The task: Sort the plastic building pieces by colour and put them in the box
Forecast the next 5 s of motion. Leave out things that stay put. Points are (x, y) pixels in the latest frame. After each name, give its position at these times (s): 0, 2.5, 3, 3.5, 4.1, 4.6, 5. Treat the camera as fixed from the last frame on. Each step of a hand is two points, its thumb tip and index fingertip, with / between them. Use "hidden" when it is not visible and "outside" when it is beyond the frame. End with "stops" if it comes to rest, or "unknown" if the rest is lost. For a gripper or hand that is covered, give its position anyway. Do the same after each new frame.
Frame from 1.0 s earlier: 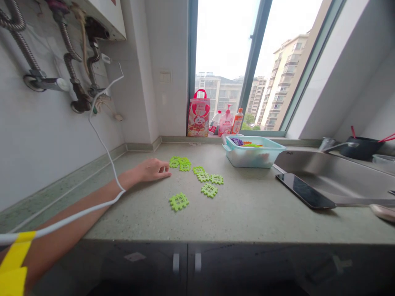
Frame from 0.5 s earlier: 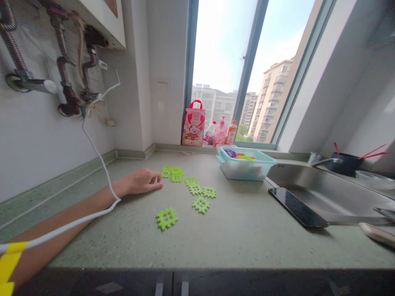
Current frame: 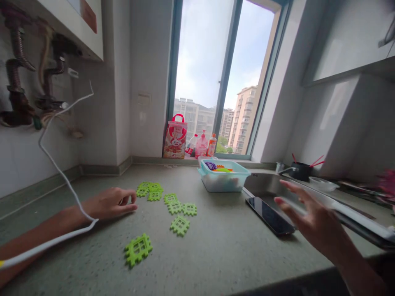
green plastic grid piece: (189, 209) (189, 209) (189, 209) (189, 209) (191, 210) (191, 202) (183, 203)
green plastic grid piece: (154, 188) (154, 188) (154, 188) (154, 188) (157, 192) (162, 196) (162, 193)

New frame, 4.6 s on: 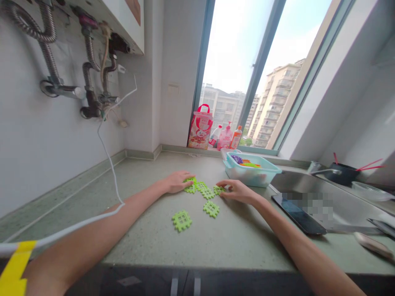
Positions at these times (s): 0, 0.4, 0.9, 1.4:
green plastic grid piece: (219, 190) (212, 190) (208, 179) (209, 186)
right hand: (221, 195)/(216, 188) (213, 194)/(208, 186) (208, 181)/(206, 177) (209, 190)/(204, 183)

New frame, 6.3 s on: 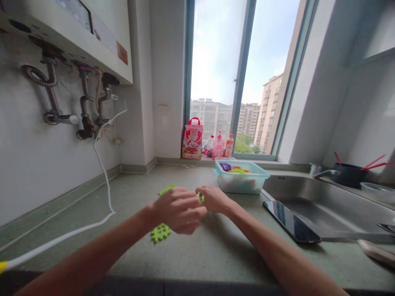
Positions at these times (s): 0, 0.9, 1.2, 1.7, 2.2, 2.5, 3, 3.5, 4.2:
green plastic grid piece: (201, 197) (200, 199) (204, 196) (201, 198) (204, 195) (202, 191) (205, 191) (200, 188) (207, 191)
green plastic grid piece: (196, 204) (196, 204) (201, 202) (198, 200) (199, 197) (199, 192) (202, 192) (198, 189) (205, 194)
green plastic grid piece: (172, 188) (175, 193) (168, 187) (171, 191) (171, 187) (176, 189) (181, 191) stops
left hand: (191, 205)/(193, 201) (179, 199)/(182, 189) (172, 190)/(172, 181) (170, 197)/(169, 184) (170, 191)/(170, 182) (176, 189)/(176, 182) (175, 194)/(176, 185) stops
right hand: (195, 204)/(195, 197) (196, 203)/(200, 197) (201, 198)/(203, 194) (197, 203)/(200, 196) (203, 202)/(201, 192) (200, 196)/(199, 188) (203, 196)/(202, 190) (197, 193)/(196, 186) (203, 195)/(202, 195)

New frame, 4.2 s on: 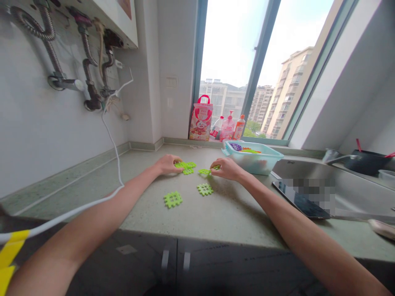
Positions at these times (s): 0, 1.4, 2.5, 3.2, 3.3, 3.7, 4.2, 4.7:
green plastic grid piece: (205, 189) (205, 189) (205, 189) (204, 190) (205, 190) (204, 183) (207, 171) (259, 138)
green plastic grid piece: (215, 168) (208, 163) (208, 172) (206, 184) (207, 184) (205, 179) (207, 167) (221, 166)
green plastic grid piece: (214, 169) (207, 165) (208, 174) (205, 186) (205, 187) (205, 181) (208, 169) (261, 137)
green plastic grid piece: (204, 172) (204, 172) (207, 177) (197, 190) (199, 191) (210, 184) (220, 172) (271, 136)
green plastic grid piece: (188, 171) (190, 174) (190, 173) (183, 169) (183, 168) (183, 167) (176, 162) (175, 162)
green plastic grid piece: (180, 165) (185, 171) (186, 172) (177, 169) (178, 168) (183, 167) (178, 161) (177, 160)
left hand: (183, 169)/(182, 163) (191, 177)/(193, 169) (190, 177)/(192, 169) (185, 172)/(184, 165) (185, 172)/(184, 165) (184, 170)/(183, 163) (178, 166)/(176, 161) (177, 165)/(175, 160)
right hand: (212, 171)/(210, 171) (206, 167)/(204, 163) (208, 178)/(206, 171) (208, 197)/(202, 184) (208, 199)/(201, 184) (206, 189)/(201, 179) (209, 178)/(205, 167) (256, 139)/(261, 137)

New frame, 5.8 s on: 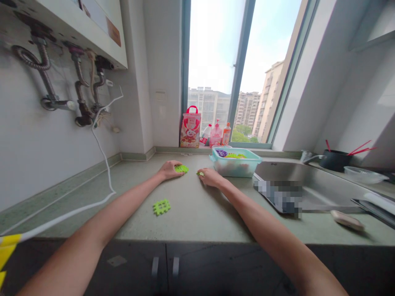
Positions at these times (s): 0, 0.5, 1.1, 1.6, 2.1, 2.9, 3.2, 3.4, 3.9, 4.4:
green plastic grid piece: (162, 206) (162, 206) (162, 206) (162, 206) (162, 206) (162, 206) (162, 206) (162, 203) (189, 175) hidden
green plastic grid piece: (201, 173) (196, 168) (194, 173) (191, 177) (266, 129) hidden hidden hidden hidden hidden
green plastic grid piece: (181, 169) (183, 170) (193, 175) (190, 179) (265, 132) hidden hidden hidden hidden hidden
green plastic grid piece: (180, 168) (182, 169) (192, 174) (189, 179) (264, 130) hidden hidden hidden hidden hidden
green plastic grid piece: (183, 171) (185, 171) (194, 177) (190, 181) (265, 135) hidden hidden hidden hidden hidden
left hand: (183, 174)/(182, 167) (188, 175)/(186, 167) (189, 181)/(190, 167) unknown
right hand: (200, 177)/(197, 173) (196, 172)/(194, 166) (191, 181)/(191, 175) (192, 184)/(189, 175) (258, 137)/(267, 130) (228, 151)/(226, 150) (171, 205)/(164, 192) (168, 208)/(164, 203) (193, 178)/(191, 171) (255, 147)/(254, 149)

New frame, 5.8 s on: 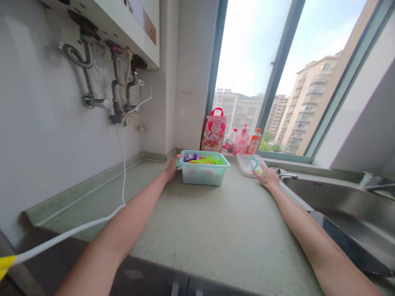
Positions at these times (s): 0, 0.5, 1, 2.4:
green plastic grid piece: (258, 170) (255, 164) (224, 164) hidden
translucent box lid with blue handle: (251, 165) (251, 165) (251, 165) (216, 168)
left hand: (183, 155)/(187, 157) (183, 155)/(188, 157) (184, 155)/(190, 158) (187, 153)/(200, 162)
right hand: (255, 170)/(260, 165) (250, 163)/(252, 160) (225, 154)/(219, 156) (239, 174)/(227, 176)

